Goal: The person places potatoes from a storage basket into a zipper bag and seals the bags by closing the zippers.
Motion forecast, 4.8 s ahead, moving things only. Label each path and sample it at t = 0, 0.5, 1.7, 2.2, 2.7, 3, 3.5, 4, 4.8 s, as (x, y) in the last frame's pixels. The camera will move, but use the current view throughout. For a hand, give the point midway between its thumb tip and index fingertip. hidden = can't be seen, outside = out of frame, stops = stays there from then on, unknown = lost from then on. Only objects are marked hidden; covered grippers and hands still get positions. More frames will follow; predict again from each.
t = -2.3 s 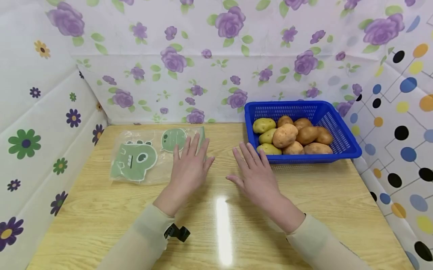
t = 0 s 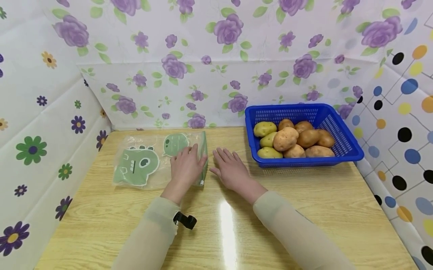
clear zipper bag with green dinosaur print: (161, 160) (161, 160) (163, 157) (169, 154) (175, 150) (177, 148) (181, 145) (182, 142) (181, 140)
left hand: (199, 149) (199, 150) (193, 146) (200, 141) (202, 137) (199, 133) (196, 130) stops

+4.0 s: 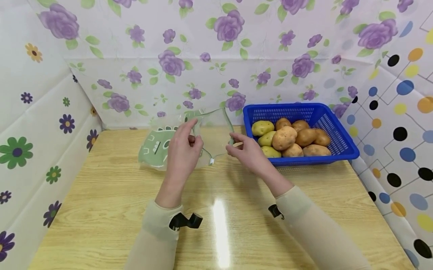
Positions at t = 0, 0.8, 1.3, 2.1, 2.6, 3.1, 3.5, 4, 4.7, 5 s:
large tan potato: (284, 138) (284, 138) (284, 138) (283, 138) (284, 139) (284, 134) (271, 129) (251, 123) (220, 127) (216, 129)
right hand: (224, 139) (247, 134) (271, 132) (279, 134) (279, 135) (278, 130) (267, 126) (247, 121) (217, 124) (213, 124)

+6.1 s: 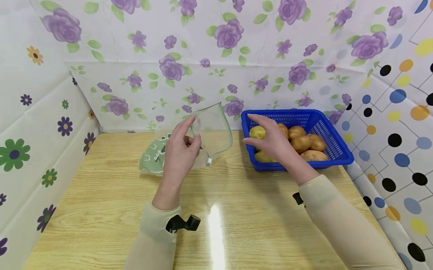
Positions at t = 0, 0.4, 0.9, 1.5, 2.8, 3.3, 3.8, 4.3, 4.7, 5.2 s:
smooth yellow potato: (266, 144) (266, 144) (266, 144) (266, 144) (267, 143) (267, 143) (266, 143) (266, 139) (262, 133) (248, 127)
right hand: (243, 127) (258, 126) (266, 130) (267, 136) (265, 142) (266, 142) (266, 143) (265, 138) (263, 133) (250, 129)

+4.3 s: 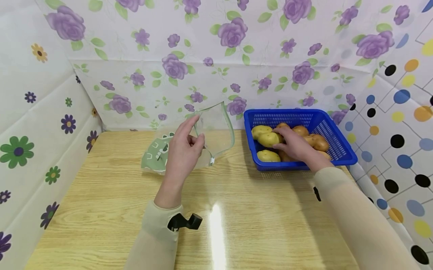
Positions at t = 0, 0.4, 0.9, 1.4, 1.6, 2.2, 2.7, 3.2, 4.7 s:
smooth yellow potato: (270, 140) (267, 134) (254, 128) (239, 130) (230, 134) (216, 145) hidden hidden hidden
right hand: (268, 138) (266, 133) (253, 129) (239, 130) (231, 133) (219, 136) (229, 134) (247, 126) (262, 128)

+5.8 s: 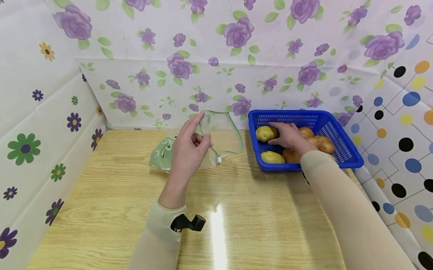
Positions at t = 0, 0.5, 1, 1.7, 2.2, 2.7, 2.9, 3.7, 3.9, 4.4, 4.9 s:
dimpled yellow potato: (267, 133) (267, 133) (267, 134) (272, 130) (273, 127) (266, 127) (263, 127) (241, 132) (234, 135) (225, 140) hidden
right hand: (265, 133) (265, 133) (264, 133) (269, 129) (272, 126) (266, 126) (263, 127) (242, 131) (237, 134) (230, 137) (244, 134)

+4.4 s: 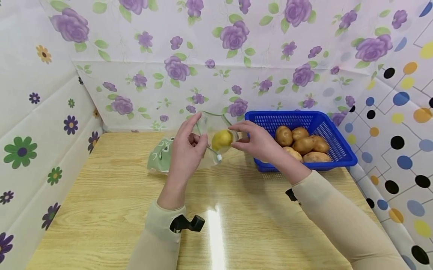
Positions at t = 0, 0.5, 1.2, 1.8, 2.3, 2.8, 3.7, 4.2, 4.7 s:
right hand: (227, 137) (241, 135) (260, 136) (267, 139) (269, 146) (268, 151) (266, 155) (267, 156) (267, 151)

